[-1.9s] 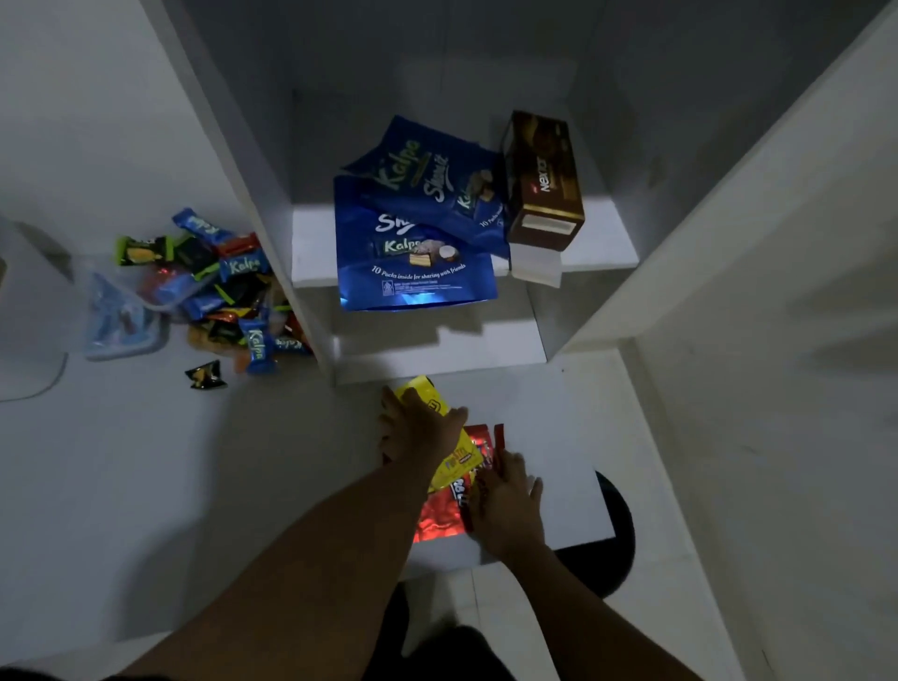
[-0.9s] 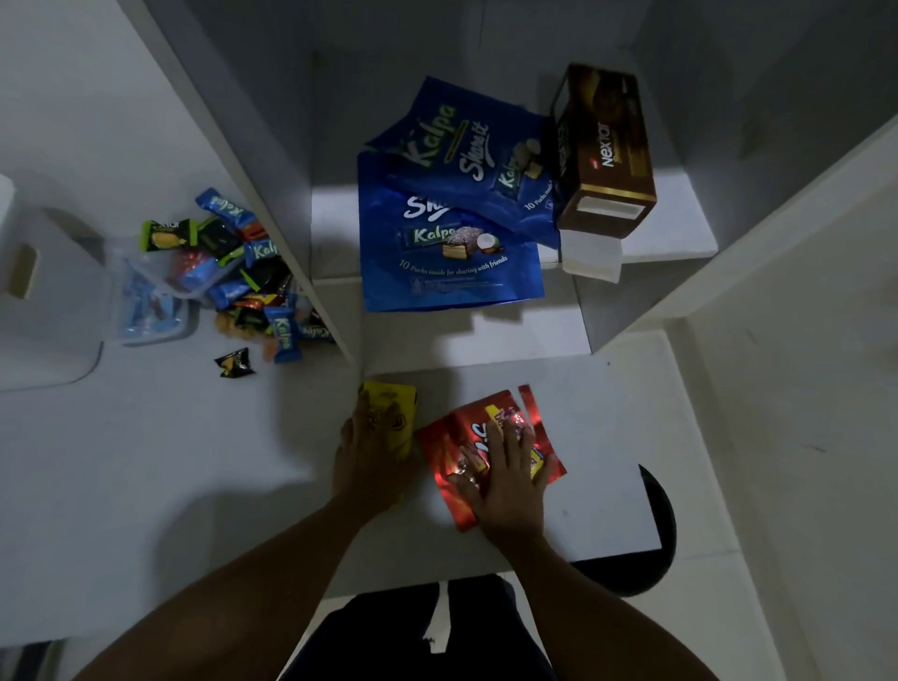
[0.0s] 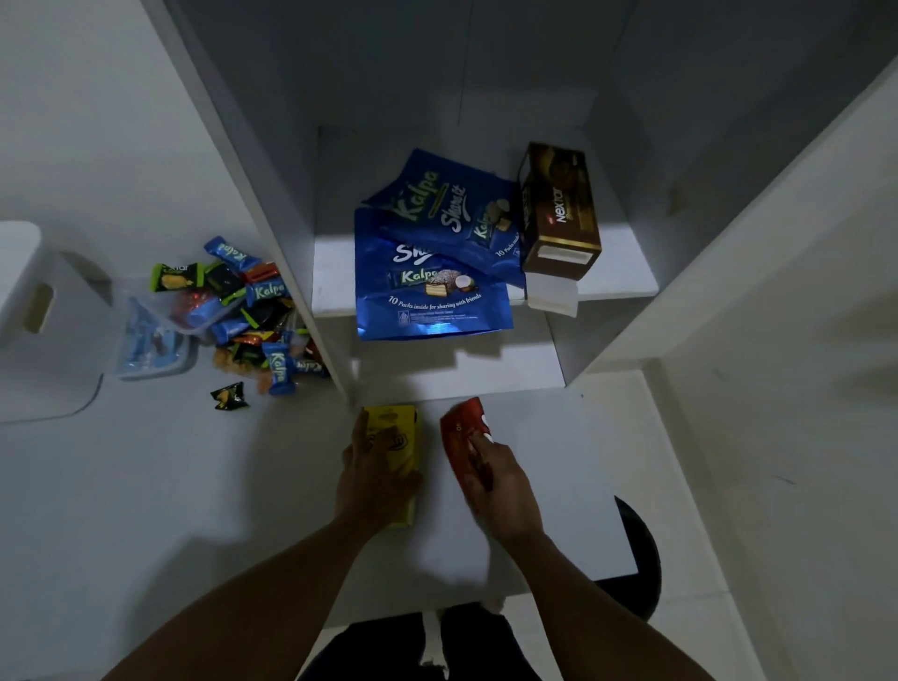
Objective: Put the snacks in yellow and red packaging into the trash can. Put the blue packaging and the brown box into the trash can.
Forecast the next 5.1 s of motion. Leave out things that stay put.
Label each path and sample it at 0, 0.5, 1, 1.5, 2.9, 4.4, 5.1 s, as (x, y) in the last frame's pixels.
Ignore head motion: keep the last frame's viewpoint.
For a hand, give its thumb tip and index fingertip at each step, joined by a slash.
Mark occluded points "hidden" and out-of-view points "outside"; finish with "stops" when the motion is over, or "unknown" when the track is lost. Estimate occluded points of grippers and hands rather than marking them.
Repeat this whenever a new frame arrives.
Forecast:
yellow snack box: (391, 461) (495, 481) (710, 561) (685, 600) hidden hidden hidden
red snack pouch: (466, 444) (573, 484) (807, 588) (761, 606) hidden hidden hidden
blue Kalpa pouch: (452, 211) (452, 211) (452, 211) (452, 211) (452, 211) (458, 218) (462, 227)
blue Kalpa pouch: (428, 281) (428, 281) (428, 281) (428, 281) (428, 281) (410, 287) (421, 295)
brown Nextar box: (558, 209) (558, 209) (558, 209) (558, 209) (558, 209) (555, 195) (559, 191)
left hand: (415, 472)/(400, 435) (523, 505)/(490, 444) (745, 588)/(704, 528) (713, 602)/(679, 569) (703, 461)/(662, 438) (511, 261)/(417, 222) (437, 263)/(421, 186)
right hand: (466, 474)/(477, 435) (579, 510)/(588, 460) (790, 590)/(808, 561) (757, 615)/(771, 587) (728, 457)/(714, 432) (538, 234)/(572, 207) (540, 227)/(579, 196)

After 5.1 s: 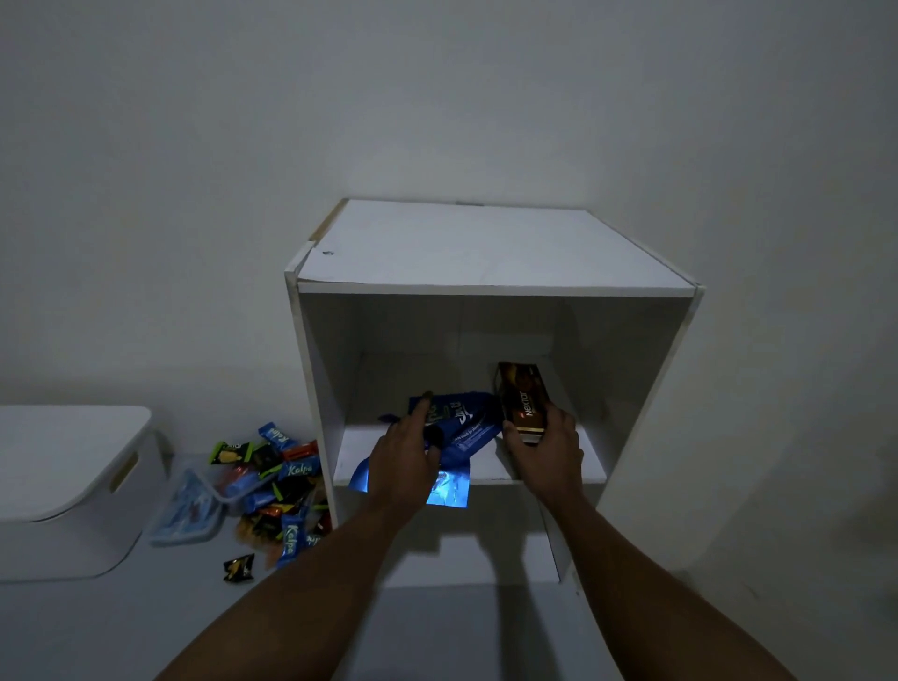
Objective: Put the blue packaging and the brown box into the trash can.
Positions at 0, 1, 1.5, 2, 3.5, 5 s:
blue Kalpa pouch: (452, 421) (440, 411) (439, 398) (458, 425) outside outside
blue Kalpa pouch: (417, 470) (431, 492) (432, 464) (451, 509) outside outside
brown Nextar box: (522, 399) (518, 402) (521, 388) (549, 403) outside outside
left hand: (431, 447)/(423, 393) (478, 485)/(450, 445) (451, 435)/(433, 407) (461, 431)/(456, 446) outside outside
right hand: (506, 424)/(535, 403) (504, 425)/(531, 407) (508, 415)/(539, 384) (541, 442)/(585, 389) outside outside

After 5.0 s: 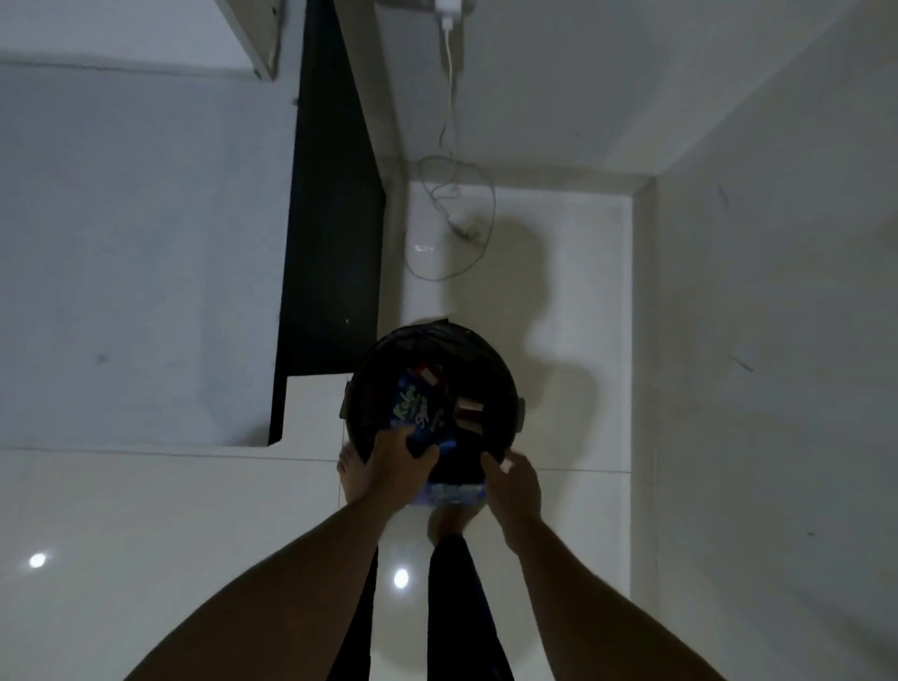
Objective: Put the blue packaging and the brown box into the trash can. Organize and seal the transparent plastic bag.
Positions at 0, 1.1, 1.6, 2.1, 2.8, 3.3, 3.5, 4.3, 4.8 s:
blue Kalpa pouch: (453, 493) hidden hidden (447, 515) (548, 442) (445, 420) (448, 433) (431, 408) (431, 408)
left hand: (438, 446)/(420, 432) (449, 481)/(434, 476) (446, 485)/(433, 477) (450, 475)/(434, 470) (427, 489)/(421, 480) (398, 494)/(397, 464) (397, 494)/(393, 469) (449, 458)/(427, 409) outside
right hand: (483, 453)/(489, 456) (468, 486)/(499, 466) (458, 468)/(495, 473) (476, 497)/(476, 486) (551, 465)/(565, 444) (475, 448)/(482, 419) (464, 441)/(466, 422) (534, 435)/(541, 430) (96, 349)/(125, 260)

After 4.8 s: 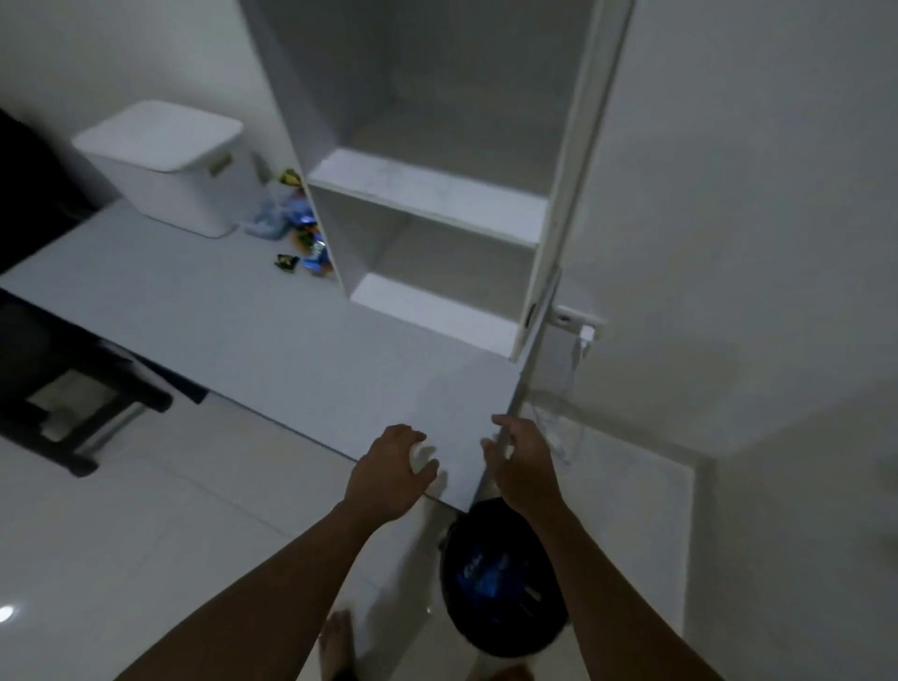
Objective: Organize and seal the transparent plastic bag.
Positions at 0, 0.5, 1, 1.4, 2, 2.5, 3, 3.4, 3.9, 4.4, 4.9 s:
clear zip bag of orange snacks: hidden hidden hidden hidden hidden (323, 249) (305, 212) (268, 177) (231, 124) (172, 54) (118, 5)
small blue Kalpa bar: hidden (318, 254) (318, 254) (318, 254) (318, 254) (318, 254) (302, 255) (301, 285) stops
left hand: (440, 461)/(424, 438) (205, 354)/(200, 334) (127, 266)/(122, 252) (186, 245)/(184, 237) (285, 265)/(305, 249) (280, 267)/(300, 251) (280, 224)/(290, 221) (265, 149)/(279, 149) (226, 89)/(236, 95) outside/(161, 8) outside
right hand: (486, 441)/(492, 420) (247, 327)/(261, 305) (183, 264)/(198, 247) (239, 270)/(254, 265) (305, 268)/(324, 271) (322, 258)/(333, 256) (311, 216)/(316, 211) (286, 174)/(289, 166) (247, 102)/(254, 97) (181, 9)/outside outside

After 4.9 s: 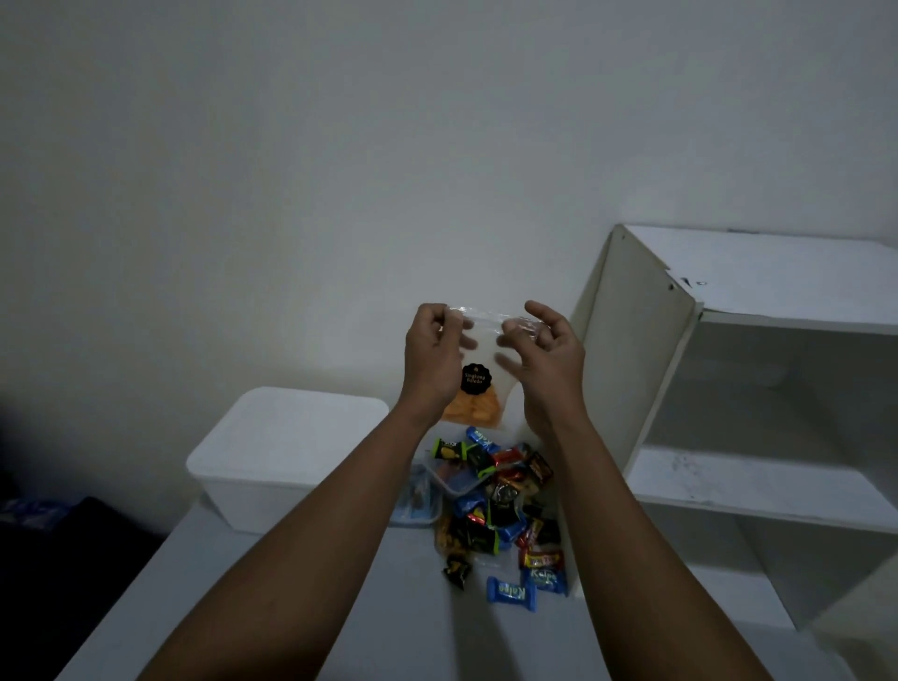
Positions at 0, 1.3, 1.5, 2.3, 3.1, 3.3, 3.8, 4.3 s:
clear zip bag of orange snacks: (477, 369) (382, 351) (367, 350) (358, 332) (352, 333) (346, 346) (349, 358) (358, 358)
left hand: (452, 311)/(460, 319) (387, 295)/(393, 299) (376, 296)/(385, 304) (339, 265)/(360, 274) (335, 265)/(340, 281) (349, 275)/(364, 294) (343, 284)/(355, 303) (342, 288)/(355, 306)
right hand: (504, 325)/(522, 305) (392, 286)/(408, 265) (390, 293)/(389, 304) (371, 268)/(374, 279) (388, 285)/(377, 294) (366, 296)/(367, 307) (364, 304)/(366, 322) (394, 324)/(408, 352)

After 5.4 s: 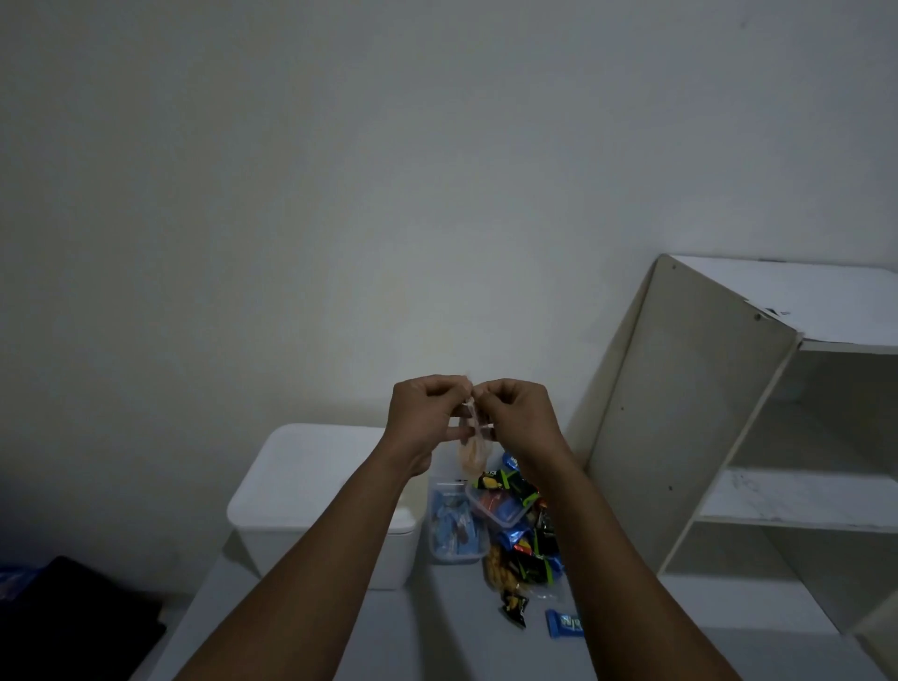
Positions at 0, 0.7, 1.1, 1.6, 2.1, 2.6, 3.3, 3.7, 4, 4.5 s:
clear zip bag of orange snacks: (473, 428) (458, 414) (454, 412) (457, 438) (460, 512) (473, 652) (487, 663) stops
clear zip bag of brown biscuits: (511, 573) (511, 573) (511, 573) (511, 573) (511, 573) (511, 573) (523, 567) (527, 571) (521, 580) (542, 526)
left hand: (468, 388)/(472, 389) (453, 399)/(450, 386) (452, 404)/(450, 385) (450, 406)/(451, 395) (443, 475)/(443, 451) (469, 625)/(461, 640) (515, 589)/(500, 558) (524, 587)/(503, 566) (527, 594)/(508, 577) (510, 550)/(486, 533)
right hand: (481, 391)/(468, 402) (471, 405)/(465, 396) (475, 409)/(472, 392) (467, 401)/(460, 407) (479, 461)/(472, 473) (506, 614)/(496, 628) (553, 585)/(554, 577) (544, 570)/(551, 577) (555, 578)/(559, 589) (548, 530)/(550, 522)

